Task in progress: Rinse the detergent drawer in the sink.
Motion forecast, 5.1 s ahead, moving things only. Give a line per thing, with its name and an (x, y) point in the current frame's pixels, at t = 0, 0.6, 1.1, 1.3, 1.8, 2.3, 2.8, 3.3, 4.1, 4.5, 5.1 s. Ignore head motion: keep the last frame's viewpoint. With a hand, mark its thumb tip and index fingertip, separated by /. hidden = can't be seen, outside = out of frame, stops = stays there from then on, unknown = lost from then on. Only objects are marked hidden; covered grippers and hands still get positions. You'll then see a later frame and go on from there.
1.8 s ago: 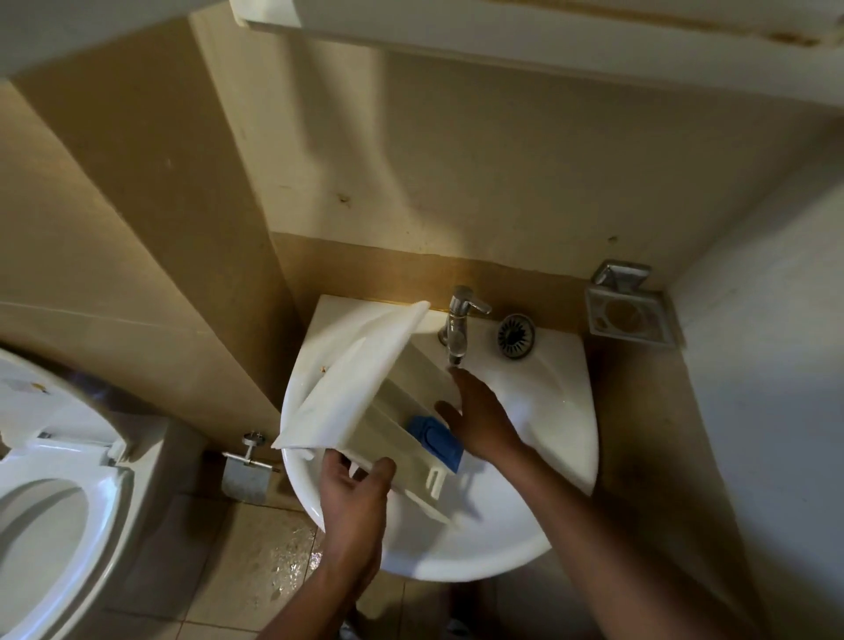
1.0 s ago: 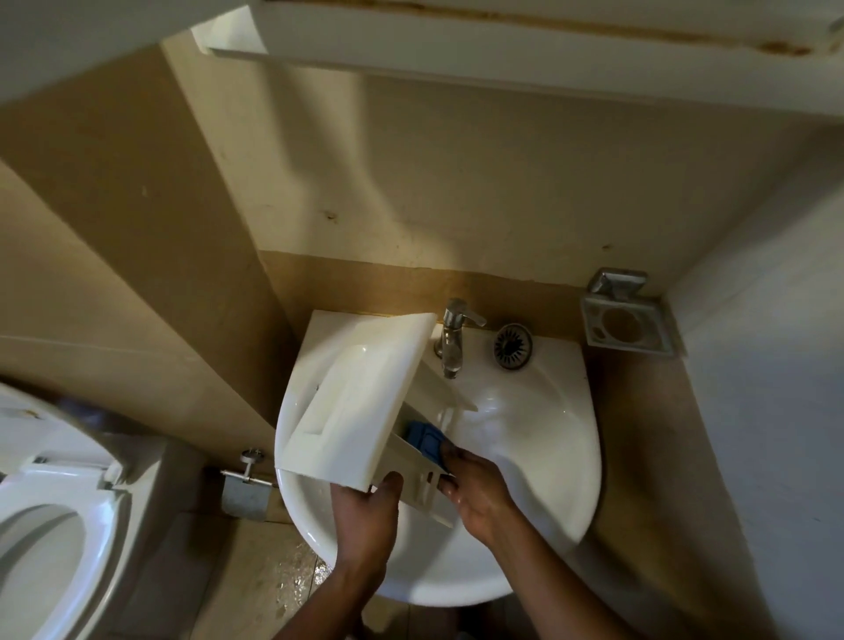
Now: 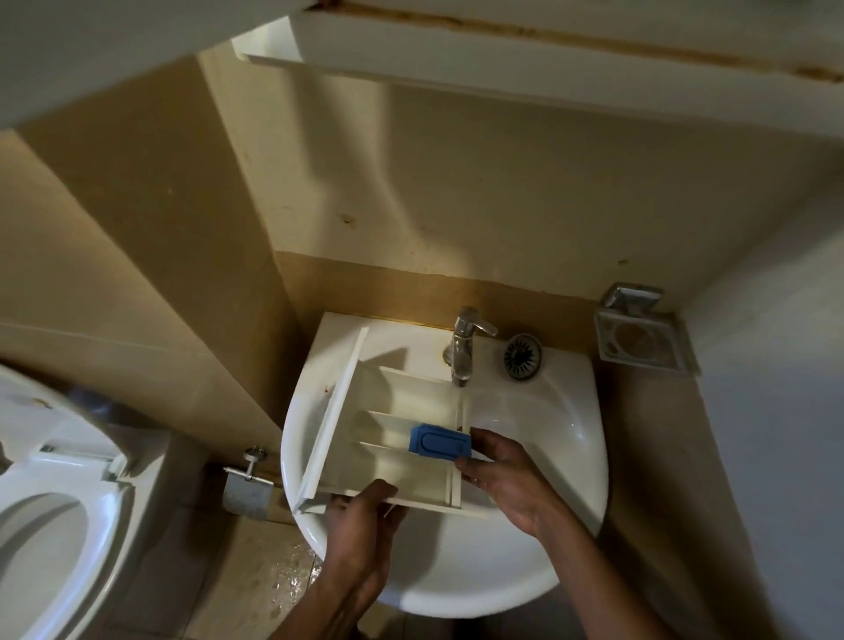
white detergent drawer with blue insert: (396, 435) (403, 445) (446, 451) (449, 452) (460, 466) (480, 475) (503, 453) (456, 468) (492, 478) (498, 444) (471, 470)
left hand: (397, 498)/(385, 468) (420, 497)/(423, 493) (446, 504)/(475, 500) (434, 490)/(465, 536) (410, 514)/(415, 539) (410, 463)/(417, 471) (459, 437)/(458, 449) (399, 489)/(416, 509) (435, 417)/(454, 441) (475, 414)/(479, 427) (433, 449)/(447, 469)
right hand: (457, 464)/(452, 436) (461, 428)/(455, 425) (489, 442)/(507, 439) (493, 437)/(514, 439) (496, 466)/(535, 451) (572, 483)/(611, 477) (551, 462)/(550, 453) (496, 438)/(498, 451) (464, 398)/(479, 405) (450, 458)/(452, 449) (509, 468)/(527, 481)

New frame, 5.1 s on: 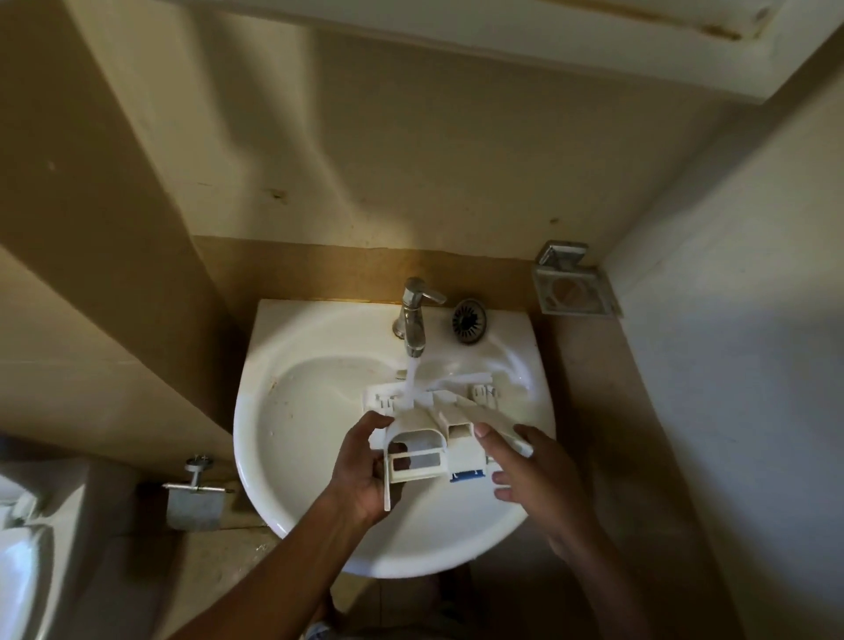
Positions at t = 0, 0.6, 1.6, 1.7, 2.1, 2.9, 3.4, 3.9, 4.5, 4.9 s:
white detergent drawer with blue insert: (439, 433) (392, 442) (472, 454) (464, 463) (422, 435) (422, 454) (412, 438) (414, 434) (394, 412) (417, 407)
left hand: (399, 421)/(415, 437) (374, 437)/(405, 467) (418, 375)/(440, 408) (424, 376)/(440, 404) (389, 425)/(413, 429) (382, 494)/(394, 474) (358, 470)/(384, 448) (363, 460)/(378, 442) (329, 445)/(346, 402) (367, 428)/(369, 412)
right hand: (476, 424)/(492, 434) (416, 421)/(446, 382) (420, 462)/(422, 421) (424, 464)/(421, 442) (435, 419)/(448, 373) (499, 501)/(488, 466) (473, 491)/(466, 456) (474, 489)/(471, 455) (428, 447)/(419, 429) (467, 426)/(470, 408)

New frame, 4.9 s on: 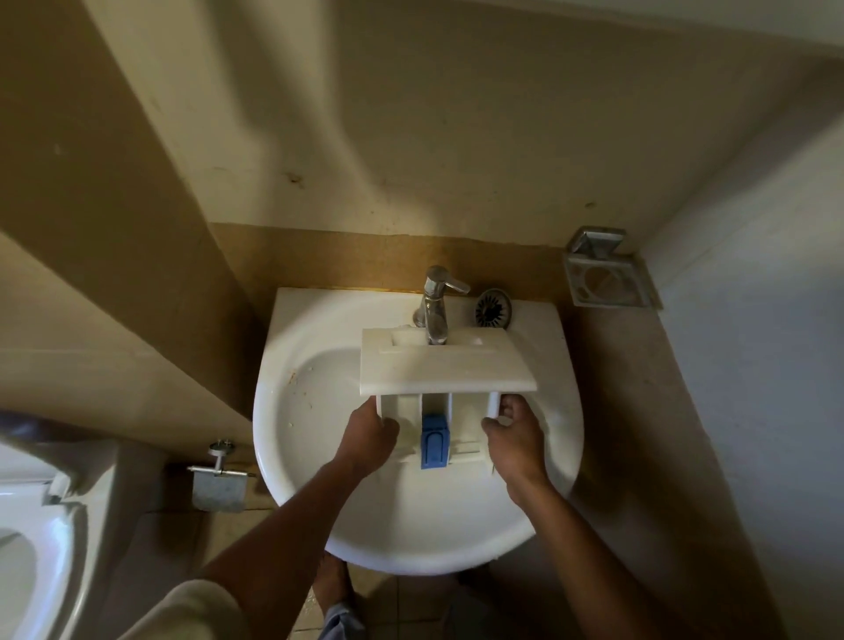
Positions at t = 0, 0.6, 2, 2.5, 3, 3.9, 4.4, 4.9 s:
white detergent drawer with blue insert: (438, 401) (436, 408) (437, 434) (402, 408) (403, 425) (414, 404) (392, 415) (400, 419)
left hand: (386, 422)/(389, 405) (381, 436)/(393, 413) (405, 375)/(409, 384) (392, 424)/(348, 398) (378, 444)/(348, 420) (364, 399)/(375, 398) (323, 412)/(348, 423) (329, 416)/(358, 433)

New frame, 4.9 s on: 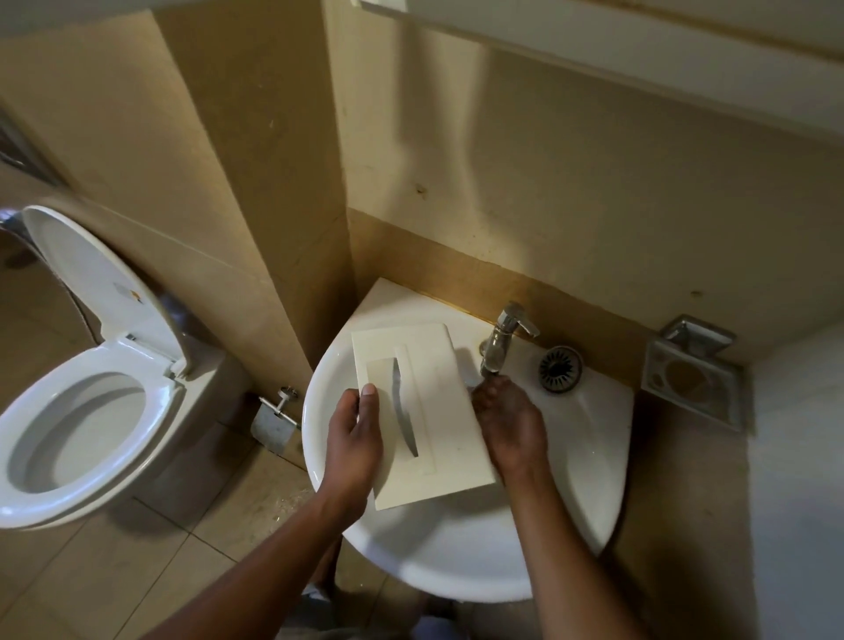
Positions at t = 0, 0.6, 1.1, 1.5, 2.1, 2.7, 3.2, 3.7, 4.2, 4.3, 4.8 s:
white detergent drawer with blue insert: (422, 414) (459, 398) (454, 429) (426, 384) (404, 357) (458, 389) (484, 446) (481, 489) (498, 598) (430, 534) hidden
left hand: (366, 383)/(384, 410) (402, 381)/(426, 391) (393, 367)/(407, 362) (363, 343)/(389, 352) (369, 329)/(369, 320) (444, 402)/(447, 393) (407, 530)/(413, 511) (372, 386)/(413, 416) (358, 512)/(304, 422) (385, 489)/(363, 444) unknown
right hand: (483, 377)/(488, 377) (418, 467)/(416, 410) (401, 344)/(408, 313) (516, 328)/(525, 317) (503, 314)/(514, 324) (539, 383)/(531, 395) (540, 477)/(575, 450) (548, 508)/(587, 469) outside (501, 538)/(541, 526) unknown

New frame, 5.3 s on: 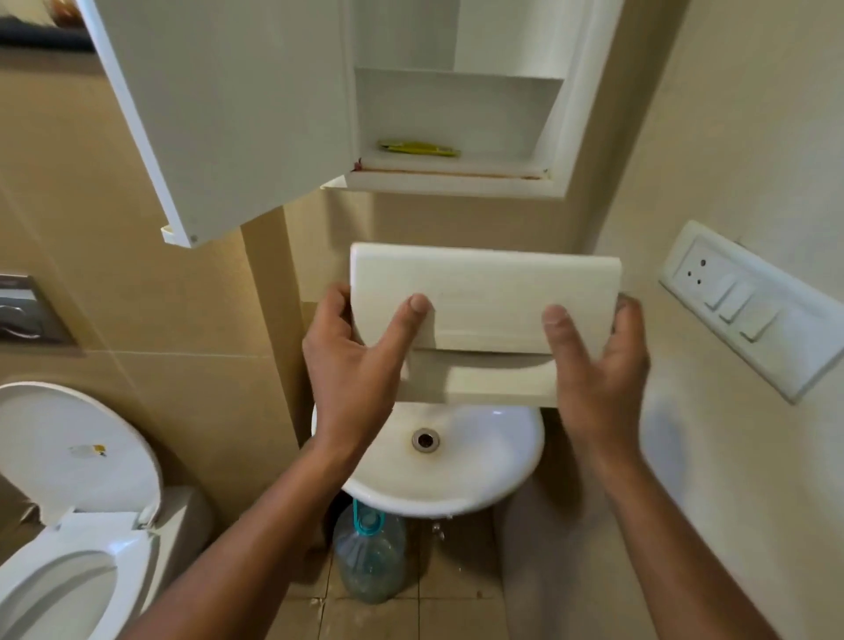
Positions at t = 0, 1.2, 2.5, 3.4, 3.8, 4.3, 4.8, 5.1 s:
white detergent drawer with blue insert: (483, 325) (463, 351) (481, 421) (473, 325) (433, 482) (501, 319) (472, 318) (444, 437)
left hand: (416, 303)/(385, 296) (421, 352)/(417, 353) (431, 390)/(403, 332) (405, 323)/(412, 344) (385, 481)/(384, 485) (402, 350)/(417, 352) (409, 321)/(414, 340) (392, 427)/(399, 426)
right hand: (553, 310)/(579, 299) (500, 371)/(501, 368) (458, 358)/(448, 365) (510, 335)/(510, 332) (479, 508)/(472, 507) (534, 350)/(537, 352) (523, 324)/(521, 302) (490, 450)/(485, 446)

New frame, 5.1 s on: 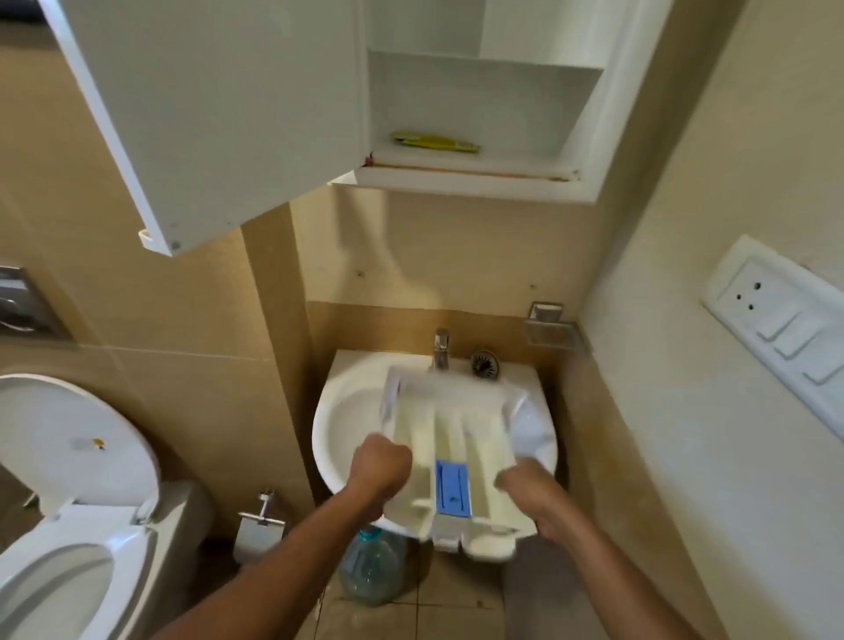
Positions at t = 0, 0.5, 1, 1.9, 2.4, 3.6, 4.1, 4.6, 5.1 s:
white detergent drawer with blue insert: (451, 459) (515, 276) (462, 377) (487, 455) (461, 461) (459, 444) (461, 518) (522, 324) (447, 510)
left hand: (395, 447)/(403, 446) (408, 300)/(418, 329) (393, 385)/(400, 405) (451, 416)/(437, 418) (434, 438)/(417, 386) (412, 407)/(418, 430) (421, 489)/(415, 505) (443, 326)/(447, 320) (403, 487)/(397, 499)
right hand: (500, 476)/(494, 470) (581, 313)/(592, 277) (521, 397)/(506, 375) (516, 410)/(500, 408) (430, 387)/(421, 392) (507, 414)/(502, 413) (499, 490)/(513, 506) (568, 347)/(562, 320) (494, 480)/(486, 491)

